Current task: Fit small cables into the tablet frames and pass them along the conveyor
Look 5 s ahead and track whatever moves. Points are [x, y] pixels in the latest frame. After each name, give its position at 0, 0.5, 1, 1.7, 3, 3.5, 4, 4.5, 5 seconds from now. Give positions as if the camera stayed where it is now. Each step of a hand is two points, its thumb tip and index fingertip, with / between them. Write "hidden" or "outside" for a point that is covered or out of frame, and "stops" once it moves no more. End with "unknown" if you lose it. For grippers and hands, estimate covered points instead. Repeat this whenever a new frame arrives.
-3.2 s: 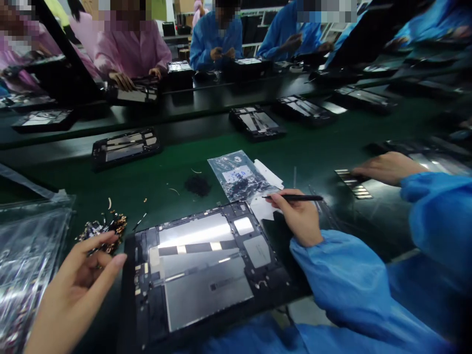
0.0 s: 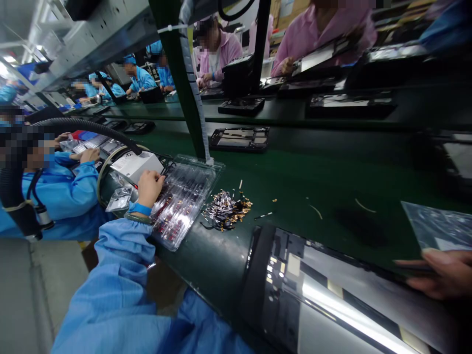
black tweezers: hidden hidden outside outside hidden [446, 324] [436, 328] [426, 333] outside
small black flex cable: hidden [161, 180] [247, 193] [324, 227] outside [468, 272] [436, 276] [411, 279] [415, 285]
left hand: [163, 178]/[161, 180] [156, 171]/[159, 169] [233, 200]/[246, 205] [326, 245]/[341, 264] unknown

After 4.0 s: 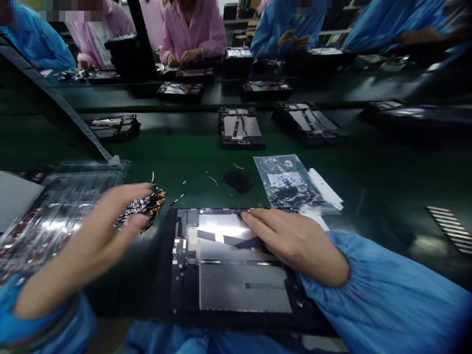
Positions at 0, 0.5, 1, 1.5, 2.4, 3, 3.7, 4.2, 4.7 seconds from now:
black tweezers: [257, 238] [255, 243] [267, 248] [268, 247] [360, 259] [279, 238] [273, 243] [403, 259] [340, 270]
tablet frame with screen: [237, 264] [237, 264] [237, 264] [237, 264] [235, 240] [229, 252] [230, 254] [234, 256] hidden
small black flex cable: [251, 207] [247, 213] [251, 215] [252, 215] [232, 186] [241, 208] [240, 209] [233, 202] hidden
left hand: [164, 226]/[174, 198] [229, 230]/[241, 220] [235, 234]/[243, 218] [234, 234]/[242, 219] [216, 185]/[202, 194] [225, 199]/[209, 205] [225, 202]/[209, 206] [218, 192]/[202, 207] unknown
right hand: [258, 225]/[246, 215] [266, 228]/[250, 218] [281, 228]/[262, 221] [277, 228]/[260, 220] [328, 246]/[317, 265] [270, 216]/[259, 208] [288, 221]/[259, 210] [343, 223]/[333, 206] [300, 263]/[291, 257]

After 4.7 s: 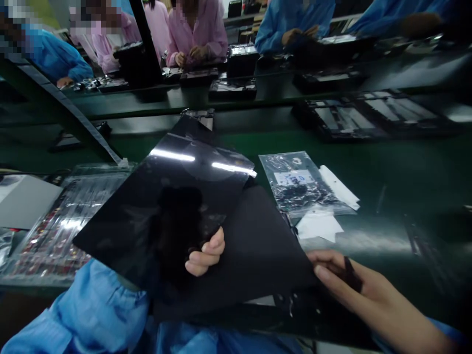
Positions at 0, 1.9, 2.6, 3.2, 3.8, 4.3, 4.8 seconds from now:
black tweezers: [351, 273] [270, 129] [201, 223] [307, 180] [388, 204] [366, 215] [355, 213]
right hand: [307, 264]/[298, 258] [251, 133]/[258, 143] [170, 258]/[187, 249] [306, 184]/[301, 184] [423, 184]/[369, 200] [330, 207]/[331, 203] [323, 206]/[320, 202]

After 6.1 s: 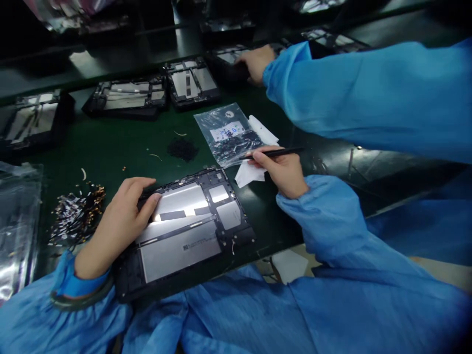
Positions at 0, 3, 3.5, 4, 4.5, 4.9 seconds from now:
black tweezers: [274, 153] hidden hidden hidden [122, 267] [149, 219]
small black flex cable: hidden hidden hidden outside [107, 222] [112, 219]
left hand: [157, 195]/[156, 184] outside outside outside [117, 239]/[134, 227] [111, 236]/[124, 227]

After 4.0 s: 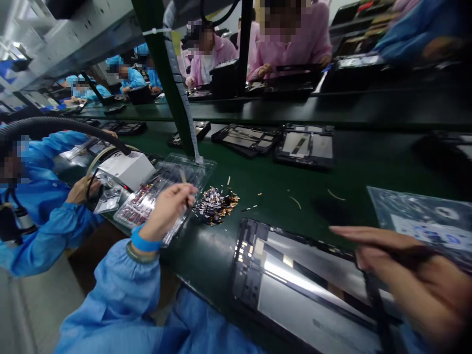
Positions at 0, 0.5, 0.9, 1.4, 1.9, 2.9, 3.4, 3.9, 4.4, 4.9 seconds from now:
black tweezers: hidden [272, 275] [338, 265] [336, 242] [279, 291] [374, 246] [357, 275] [337, 281] [350, 285] [363, 299]
small black flex cable: [183, 180] [274, 230] [283, 232] [282, 245] [265, 252] [329, 234] [330, 238] [331, 243] [332, 246] [335, 252]
left hand: [188, 186]/[192, 189] [285, 252]/[289, 251] [280, 245]/[277, 242] [291, 252]/[283, 249] [257, 237]/[260, 238] [193, 231]/[192, 231] unknown

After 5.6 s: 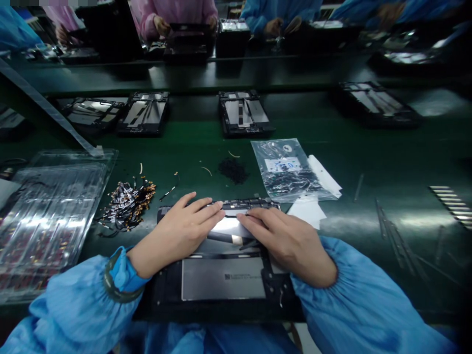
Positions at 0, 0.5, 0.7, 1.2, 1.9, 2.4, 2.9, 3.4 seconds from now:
black tweezers: [249, 245] [325, 260] [305, 245] [346, 240] [263, 233] [263, 227] [330, 253] [296, 223]
tablet frame with screen: [223, 256] [223, 256] [221, 255] [217, 240] [218, 261] [221, 262] [105, 160] [169, 215]
black foam sheet: hidden hidden hidden hidden hidden hidden [217, 254] [238, 247]
small black flex cable: [232, 213] [238, 213] [234, 212] [217, 193] [230, 214] [231, 214] hidden hidden
left hand: [206, 223]/[223, 215] [215, 218]/[223, 208] [218, 206]/[211, 205] [199, 190]/[191, 196] [211, 208]/[201, 213] [212, 208]/[203, 214] [193, 186]/[189, 219] [224, 222]/[203, 248]
right hand: [256, 223]/[240, 216] [301, 228]/[289, 218] [292, 234]/[285, 231] [309, 223]/[298, 220] [253, 216]/[251, 220] [262, 215]/[262, 209] [300, 241]/[273, 239] [273, 214]/[272, 208]

